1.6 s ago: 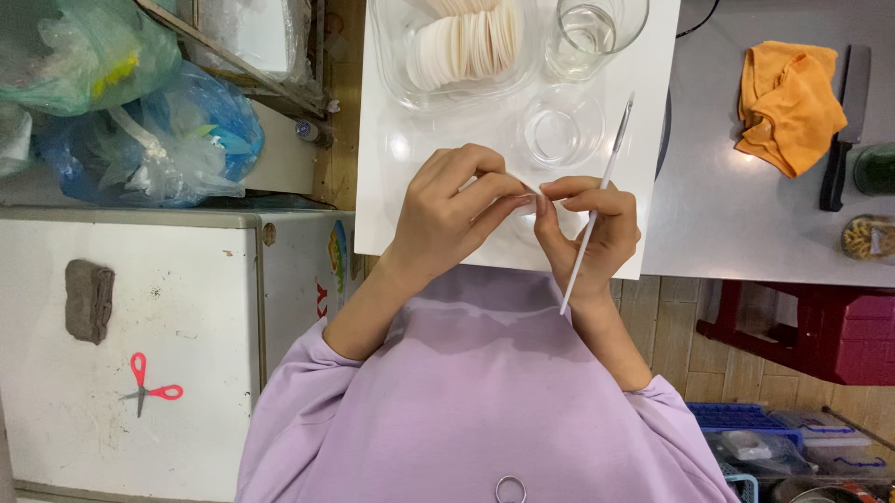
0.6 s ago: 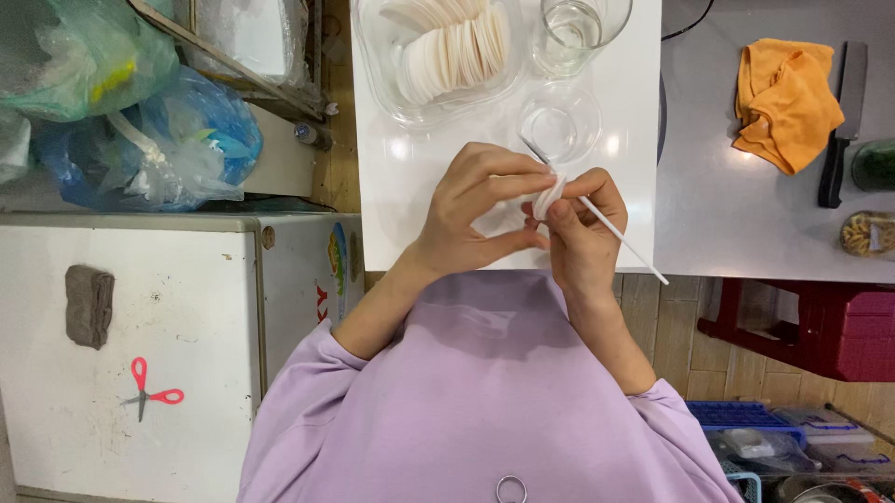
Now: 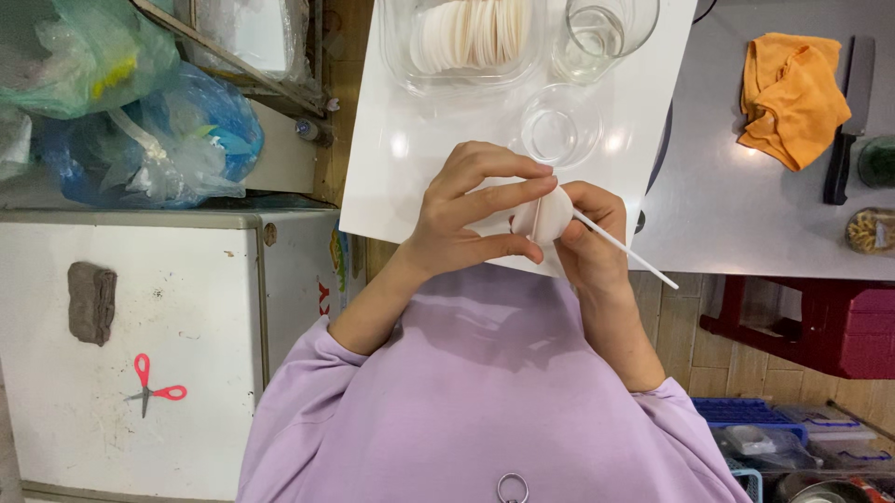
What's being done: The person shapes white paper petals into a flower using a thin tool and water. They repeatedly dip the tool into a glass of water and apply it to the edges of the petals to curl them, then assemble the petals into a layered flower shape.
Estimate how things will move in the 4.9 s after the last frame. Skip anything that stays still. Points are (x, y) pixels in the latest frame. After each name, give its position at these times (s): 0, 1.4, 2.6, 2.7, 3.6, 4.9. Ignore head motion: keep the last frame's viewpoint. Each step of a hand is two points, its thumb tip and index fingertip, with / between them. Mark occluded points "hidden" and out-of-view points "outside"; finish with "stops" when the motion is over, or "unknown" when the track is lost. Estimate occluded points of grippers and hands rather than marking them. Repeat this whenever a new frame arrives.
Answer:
thin white paintbrush: (598, 231) (583, 225) (587, 221) (585, 224) (583, 227) (685, 221)
layered bunch of white paper petals: (548, 215) (542, 212) (529, 223) (529, 223) (531, 231) (626, 206)
left hand: (543, 264)/(552, 188) (534, 250)/(535, 195) (538, 257)/(540, 201) (535, 258)/(538, 203) (536, 270)/(537, 209) (527, 238)/(519, 186)
right hand: (572, 228)/(543, 204) (578, 220)/(537, 191) (561, 242)/(543, 189) (558, 240)/(544, 190) (563, 246)/(539, 198) (647, 227)/(658, 176)

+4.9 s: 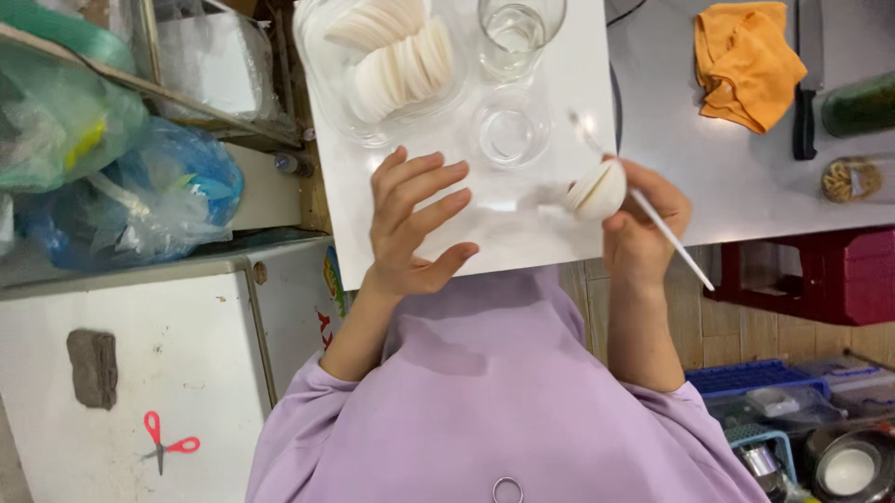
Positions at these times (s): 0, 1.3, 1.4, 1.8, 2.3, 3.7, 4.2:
thin white paintbrush: (642, 201) (692, 183) (688, 194) (788, 201) (569, 238) (534, 239) (537, 228)
layered bunch of white paper petals: (597, 191) (632, 166) stops
single folded white paper petal: hidden hidden hidden hidden (359, 114) (311, 118) (438, 193)
left hand: (486, 244)/(467, 195) (457, 197)/(447, 169) (453, 194)/(443, 168) (398, 165)/(381, 142) (359, 119)/(351, 116) (338, 136)/(291, 84) (453, 222)/(400, 172)
right hand: (606, 213)/(611, 161) (682, 175)/(700, 151) (684, 182)/(698, 161) (787, 171)/(774, 167) (545, 244)/(516, 204) (505, 245)/(482, 213) (465, 245)/(485, 196)

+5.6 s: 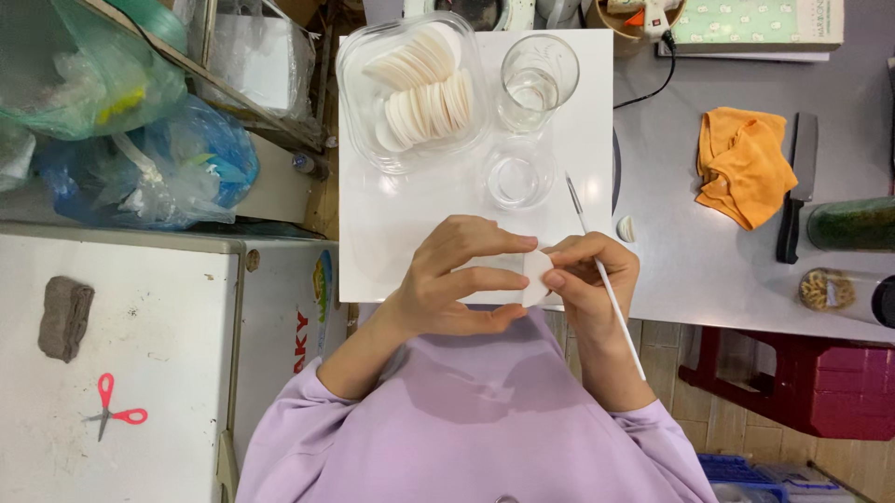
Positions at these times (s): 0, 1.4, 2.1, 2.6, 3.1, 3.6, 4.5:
thin white paintbrush: (606, 277) (574, 24) (626, 260) (640, 273) (652, 69) (658, 136) (626, 209)
single folded white paper petal: (534, 278) (417, 269) (498, 260) (500, 255) (512, 244) (476, 193) (482, 212)
left hand: (526, 302)/(519, 281) (390, 290)/(407, 265) (458, 260)/(484, 252) (461, 260)/(488, 247) (493, 274)/(478, 202) (468, 211)/(472, 161) (463, 219)/(478, 178)
right hand: (550, 273)/(559, 261) (538, 58)/(557, 50) (603, 281)/(577, 255) (577, 268)/(573, 243) (583, 81)/(590, 86) (586, 128)/(585, 125) (572, 207)/(556, 192)

